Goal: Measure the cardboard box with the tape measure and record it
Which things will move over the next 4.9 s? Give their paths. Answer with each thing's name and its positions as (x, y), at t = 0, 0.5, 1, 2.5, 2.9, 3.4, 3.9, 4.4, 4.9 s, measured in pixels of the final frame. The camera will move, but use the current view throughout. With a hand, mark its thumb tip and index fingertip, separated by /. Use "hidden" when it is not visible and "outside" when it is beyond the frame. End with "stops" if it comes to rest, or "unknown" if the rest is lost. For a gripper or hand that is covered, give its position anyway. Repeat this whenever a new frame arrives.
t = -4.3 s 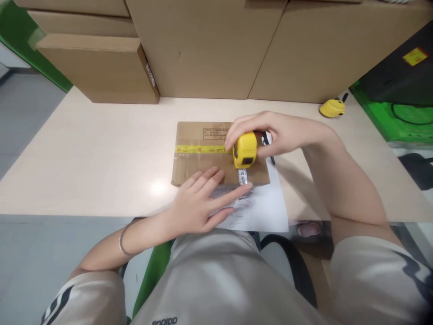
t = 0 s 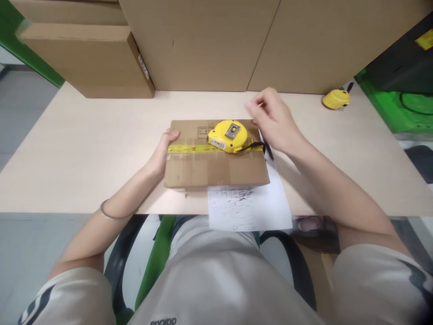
yellow tape measure: (229, 136) (229, 136) (229, 136) (229, 136) (229, 136) (228, 135) (175, 137) (291, 130) (233, 125)
black pen: (267, 147) (274, 130) (309, 137) (301, 145) (265, 138) hidden hidden hidden hidden
white paper sheet with scribbles: (249, 197) (255, 194) (258, 193) (246, 195) (243, 200) stops
left hand: (179, 127)/(196, 131) (178, 127)/(190, 127) (170, 124)/(196, 136) (179, 128)/(197, 133) (179, 128)/(186, 128) (159, 119)/(186, 129) (154, 119)/(177, 125) (180, 140)/(184, 129) (178, 136)/(186, 130)
right hand: (244, 106)/(249, 115) (271, 136)/(274, 146) (278, 136)/(280, 143) (259, 159)/(269, 155) (258, 146)/(275, 154) (229, 132)/(233, 131) (177, 142)/(153, 118) (270, 146)/(270, 122) (219, 140)/(212, 117)

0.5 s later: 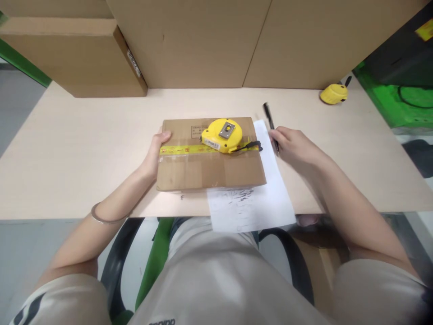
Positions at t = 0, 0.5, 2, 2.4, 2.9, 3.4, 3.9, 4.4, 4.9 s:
yellow tape measure: (223, 135) (223, 135) (223, 135) (223, 135) (222, 134) (166, 138) (287, 128) (227, 124) (252, 150)
black pen: (271, 127) (306, 135) (297, 143) (261, 136) hidden hidden hidden hidden hidden
white paper sheet with scribbles: (252, 193) (255, 193) (241, 196) (238, 202) stops
left hand: (170, 128)/(183, 127) (162, 124)/(190, 135) (172, 128)/(191, 132) (171, 128)/(179, 127) (149, 119)/(178, 129) (144, 120)/(169, 125) (172, 141)/(177, 129) (170, 136)/(179, 129) (186, 183)/(196, 149)
right hand: (267, 134)/(271, 144) (274, 134)/(276, 141) (255, 157)/(265, 153) (254, 144)/(271, 152) (222, 131)/(228, 130) (167, 143)/(141, 119) (266, 145)/(265, 120) (212, 141)/(204, 116) (244, 162)/(233, 155)

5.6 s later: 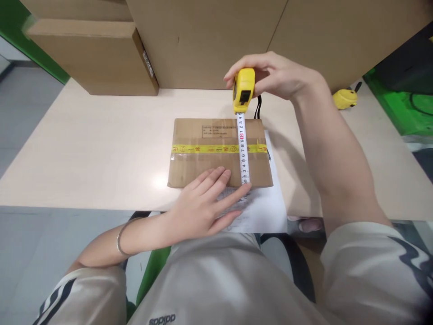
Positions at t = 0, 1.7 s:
small cardboard box with yellow tape: (220, 153) (234, 150)
yellow tape measure: (244, 88) (330, 69)
left hand: (239, 210)/(246, 186) (189, 190)/(173, 124)
right hand: (242, 104)/(226, 86) (301, 121)/(269, 117)

